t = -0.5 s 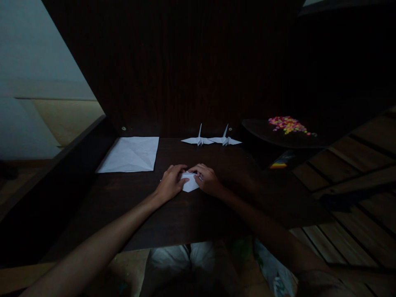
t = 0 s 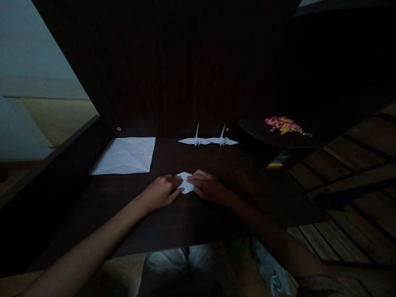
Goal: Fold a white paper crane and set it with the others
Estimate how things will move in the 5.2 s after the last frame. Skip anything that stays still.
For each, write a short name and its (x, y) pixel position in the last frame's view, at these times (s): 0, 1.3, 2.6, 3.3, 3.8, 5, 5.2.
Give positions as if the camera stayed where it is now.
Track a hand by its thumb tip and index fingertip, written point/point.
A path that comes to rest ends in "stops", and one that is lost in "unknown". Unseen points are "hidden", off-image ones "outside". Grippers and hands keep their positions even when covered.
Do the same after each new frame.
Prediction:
right hand: (194, 186)/(185, 184) (190, 180)/(185, 176) (189, 185)/(188, 183) (188, 178)/(188, 179) (186, 178)/(188, 179) (191, 180)/(189, 179) (192, 182)/(190, 180)

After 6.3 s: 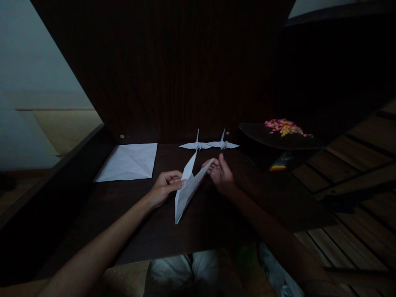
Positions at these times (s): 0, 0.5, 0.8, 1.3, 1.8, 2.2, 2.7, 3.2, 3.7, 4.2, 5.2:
partly folded white paper crane: (187, 186) (189, 174) (188, 175) (188, 179) (186, 188) (185, 190) (185, 195) (183, 190) (178, 183) (183, 188) (189, 186)
left hand: (189, 182)/(185, 184) (181, 180)/(187, 176) (180, 180)/(185, 178) (184, 183)/(187, 183) (187, 185)/(189, 185) (188, 183)/(188, 185) (190, 187)/(189, 191) (186, 181)/(186, 183) (176, 167)/(173, 170) (186, 175)/(176, 174) (189, 184)/(183, 176)
right hand: (222, 154)/(203, 168) (199, 181)/(200, 172) (196, 182)/(195, 179) (194, 184)/(193, 183) (193, 183)/(193, 180) (194, 180)/(193, 182) (192, 185)/(192, 187) (199, 177)/(199, 173) (194, 182)/(198, 168) (190, 182)/(194, 180) (190, 182)/(196, 171)

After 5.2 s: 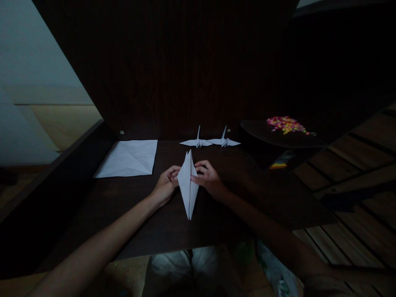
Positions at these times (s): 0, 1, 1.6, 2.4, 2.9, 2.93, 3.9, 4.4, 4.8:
partly folded white paper crane: (189, 183) (190, 180) (194, 180) (195, 191) (193, 184) (192, 183) stops
left hand: (189, 181)/(183, 173) (191, 177)/(191, 177) (187, 171)/(190, 179) (197, 187)/(188, 191) (195, 186)/(184, 177) (194, 185)/(181, 175) (194, 184)/(195, 178) (195, 184)/(188, 177) (196, 185)/(182, 176)
right hand: (190, 179)/(197, 167) (191, 176)/(193, 172) (192, 174)/(192, 171) (190, 180)/(193, 179) (194, 170)/(195, 169) (195, 169)/(196, 168) (193, 173)/(199, 173) (193, 176)/(201, 175) (193, 174)/(200, 171)

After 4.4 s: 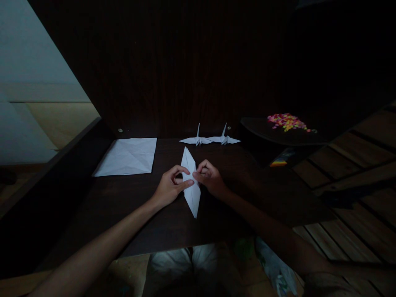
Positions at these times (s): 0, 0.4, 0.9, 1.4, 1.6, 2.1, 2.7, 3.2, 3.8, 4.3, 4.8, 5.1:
partly folded white paper crane: (191, 181) (190, 184) (187, 181) (184, 176) (184, 176) (190, 183) (190, 178) (190, 178) (190, 179) (191, 180) (193, 184) (194, 185)
left hand: (195, 183)/(188, 176) (196, 183)/(182, 174) (192, 178)/(184, 177) (189, 174)/(182, 172) (189, 174)/(182, 171) (194, 183)/(182, 171) (192, 177)/(190, 177) (195, 182)/(192, 181) (187, 178)/(190, 183) (186, 175)/(186, 178) (190, 178)/(190, 179) (190, 179)/(188, 183)
right hand: (193, 174)/(201, 173) (193, 172)/(200, 169) (192, 174)/(196, 175) (188, 183)/(195, 190) (189, 181)/(196, 190) (195, 170)/(198, 181) (195, 174)/(198, 177) (192, 176)/(196, 178) (192, 175)/(196, 178) (192, 173)/(194, 176) (191, 176)/(191, 178) (192, 175)/(190, 181)

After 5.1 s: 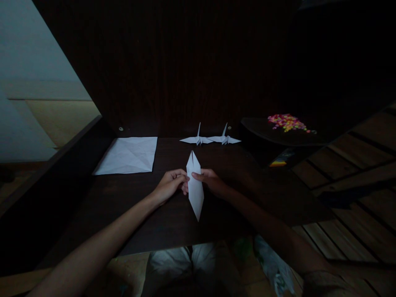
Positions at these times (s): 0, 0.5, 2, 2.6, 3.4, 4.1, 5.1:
partly folded white paper crane: (195, 184) (196, 188) (195, 182) (190, 181) (191, 183) (191, 183) (189, 179)
left hand: (191, 178)/(188, 182) (194, 176)/(190, 182) (196, 179)/(192, 184) (190, 180)/(184, 163) (190, 188)/(192, 175) (186, 196)/(193, 175) (185, 186)/(191, 176)
right hand: (192, 174)/(190, 180) (193, 171)/(189, 188) (194, 169)/(194, 181) (191, 177)/(194, 170) (197, 183)/(188, 175) (197, 192)/(189, 181) (195, 187)/(190, 181)

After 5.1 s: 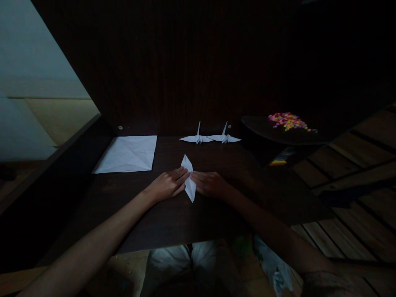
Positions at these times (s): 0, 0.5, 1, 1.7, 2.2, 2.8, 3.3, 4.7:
left hand: (185, 185)/(191, 174) (186, 185)/(190, 176) (186, 175)/(188, 174) (191, 173)/(191, 174) (188, 179)/(193, 177) (185, 187)/(192, 185) (187, 183)/(193, 177) (180, 180)/(185, 177)
right hand: (194, 186)/(189, 179) (194, 185)/(188, 179) (194, 176)/(191, 175) (197, 169)/(198, 174) (196, 177)/(195, 181) (202, 185)/(195, 186) (198, 181)/(192, 172) (193, 179)/(192, 180)

